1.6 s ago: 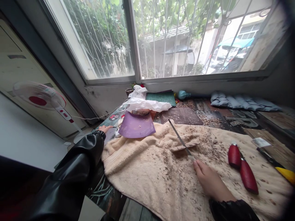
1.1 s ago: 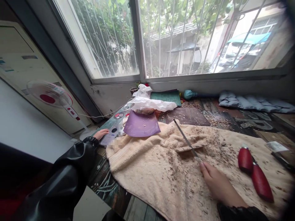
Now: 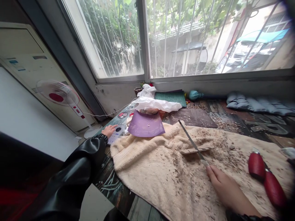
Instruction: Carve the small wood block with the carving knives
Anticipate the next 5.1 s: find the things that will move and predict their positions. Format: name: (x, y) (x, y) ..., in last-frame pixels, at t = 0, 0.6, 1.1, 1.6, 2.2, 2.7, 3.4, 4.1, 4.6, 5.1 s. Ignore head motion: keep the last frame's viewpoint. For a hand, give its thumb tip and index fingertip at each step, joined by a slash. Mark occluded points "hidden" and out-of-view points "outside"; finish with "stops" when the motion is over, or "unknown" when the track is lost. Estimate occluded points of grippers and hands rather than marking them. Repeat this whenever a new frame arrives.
left hand: (116, 128)/(117, 126) (114, 129)/(117, 125) (113, 132)/(114, 126) (115, 132)/(114, 126) (112, 135)/(114, 127) (114, 132)/(114, 126) (113, 134)/(115, 126) (113, 132)/(115, 126) (114, 128)/(115, 127) (114, 127)/(115, 126)

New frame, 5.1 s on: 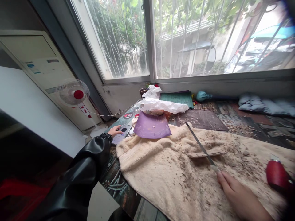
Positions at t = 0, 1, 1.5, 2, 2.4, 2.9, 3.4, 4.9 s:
small narrow wood block: (205, 155) (205, 155) (205, 155) (205, 155) (205, 155) (208, 155) (206, 148) (206, 151)
left hand: (120, 127)/(121, 126) (128, 131)/(121, 124) (127, 131)/(121, 124) (136, 124)/(132, 114) (202, 161)/(205, 158) (203, 159)/(204, 159) (200, 153)/(198, 153) (202, 155)/(203, 153)
right hand: (216, 174)/(216, 181) (217, 173)/(216, 182) (216, 172)/(217, 181) (216, 172)/(215, 180) (218, 172)/(215, 179) (223, 174)/(217, 175) (216, 169)/(210, 167) (218, 172)/(211, 169)

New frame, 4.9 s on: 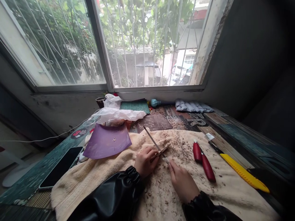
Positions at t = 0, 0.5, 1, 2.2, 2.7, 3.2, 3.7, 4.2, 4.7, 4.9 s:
thin metal saw blade: (158, 147) (157, 147) (159, 145) (158, 147) (158, 146) (158, 147) (159, 147) (158, 149) (158, 148) (161, 155)
left hand: (158, 157)/(159, 155) (158, 157)/(161, 152) (159, 157)/(162, 150) (160, 157)/(164, 151) (159, 158)/(157, 157) (159, 158)/(157, 159) (158, 157)/(157, 158) (156, 155)/(154, 157) (157, 156)/(155, 158) (155, 153)/(153, 155)
right hand: (171, 167)/(166, 166) (170, 166)/(166, 164) (171, 166)/(166, 162) (170, 167)/(166, 160) (170, 166)/(166, 161) (170, 166)/(167, 162) (169, 167)/(167, 165) (169, 168)/(167, 170) (169, 168)/(167, 170) (173, 174)/(171, 178)

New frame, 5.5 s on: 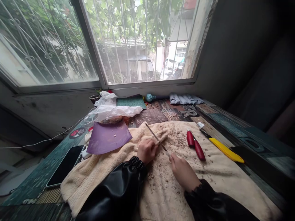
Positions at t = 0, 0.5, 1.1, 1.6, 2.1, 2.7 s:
right hand: (171, 158)/(169, 161) (169, 155)/(166, 158) (170, 157)/(168, 161) (175, 164)/(171, 167) (174, 160)/(171, 163) (170, 155)/(167, 158)

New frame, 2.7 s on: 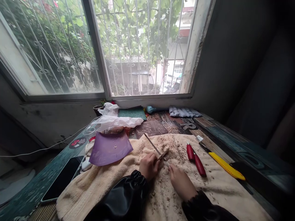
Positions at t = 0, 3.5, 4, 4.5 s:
thin metal saw blade: (159, 153) (166, 163) stops
left hand: (158, 161)/(157, 163) (159, 159)/(161, 154) stops

